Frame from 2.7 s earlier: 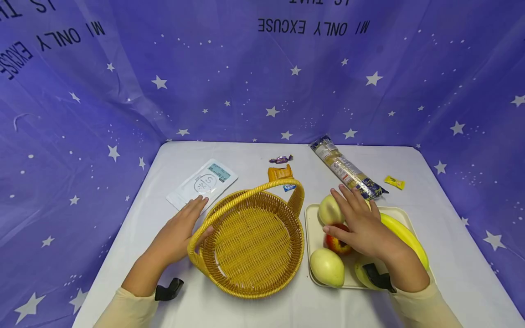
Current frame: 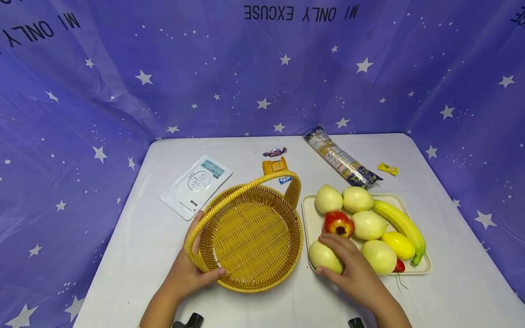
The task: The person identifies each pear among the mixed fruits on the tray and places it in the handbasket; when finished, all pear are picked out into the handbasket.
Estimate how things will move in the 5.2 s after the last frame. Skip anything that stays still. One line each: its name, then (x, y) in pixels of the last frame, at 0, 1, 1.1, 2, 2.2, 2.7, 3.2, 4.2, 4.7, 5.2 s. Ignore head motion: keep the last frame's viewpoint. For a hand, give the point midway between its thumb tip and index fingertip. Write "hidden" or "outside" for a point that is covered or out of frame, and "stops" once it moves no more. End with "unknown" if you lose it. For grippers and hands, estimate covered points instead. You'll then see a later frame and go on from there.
pale yellow pear: (325, 258) (236, 212) (229, 213) (221, 228) (216, 233) stops
pale yellow pear: (380, 257) (380, 257) (380, 257) (380, 257) (380, 257) (380, 257) (375, 258) (286, 232) (232, 210) (232, 214)
right hand: (318, 255) (228, 215) (219, 215) (216, 230) (228, 223) (346, 228) (368, 250) (281, 231) (226, 210) (224, 215)

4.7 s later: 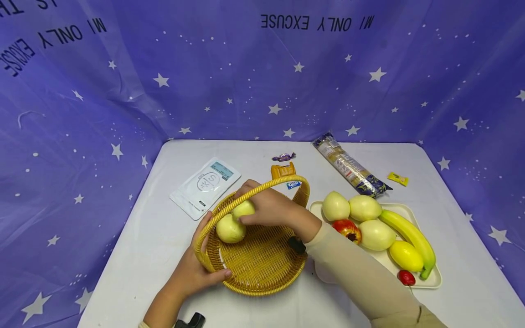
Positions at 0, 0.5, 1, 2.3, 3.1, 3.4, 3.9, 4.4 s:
pale yellow pear: (364, 209) (364, 209) (364, 209) (362, 208) (359, 205) (320, 236) (243, 244) (241, 263)
right hand: (235, 211) (233, 216) (246, 224) (355, 205) (350, 202) (312, 236) (234, 248) (232, 270)

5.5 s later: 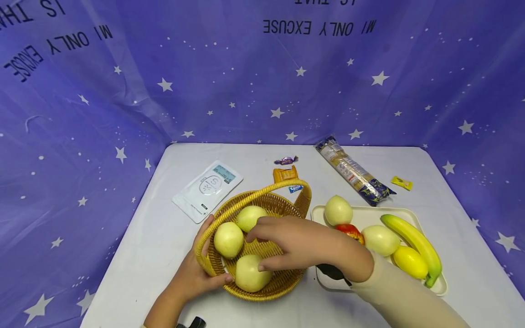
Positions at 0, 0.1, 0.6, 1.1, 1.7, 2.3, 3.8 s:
pale yellow pear: (381, 240) (381, 240) (381, 240) (381, 240) (375, 235) (371, 216) (250, 234)
right hand: (251, 258) (267, 254) (368, 232) (386, 244) (375, 234) (372, 218) (245, 236)

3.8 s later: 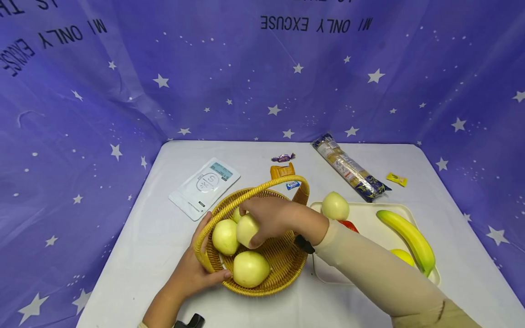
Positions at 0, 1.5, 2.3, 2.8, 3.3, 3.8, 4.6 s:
pale yellow pear: (249, 231) (276, 235) (276, 235) (276, 235) (276, 235) (276, 235) hidden
pale yellow pear: (335, 207) (335, 207) (332, 207) (330, 208) (337, 198) (344, 213) (274, 255)
right hand: (244, 232) (277, 241) (334, 206) (326, 206) (333, 198) (339, 211) (267, 261)

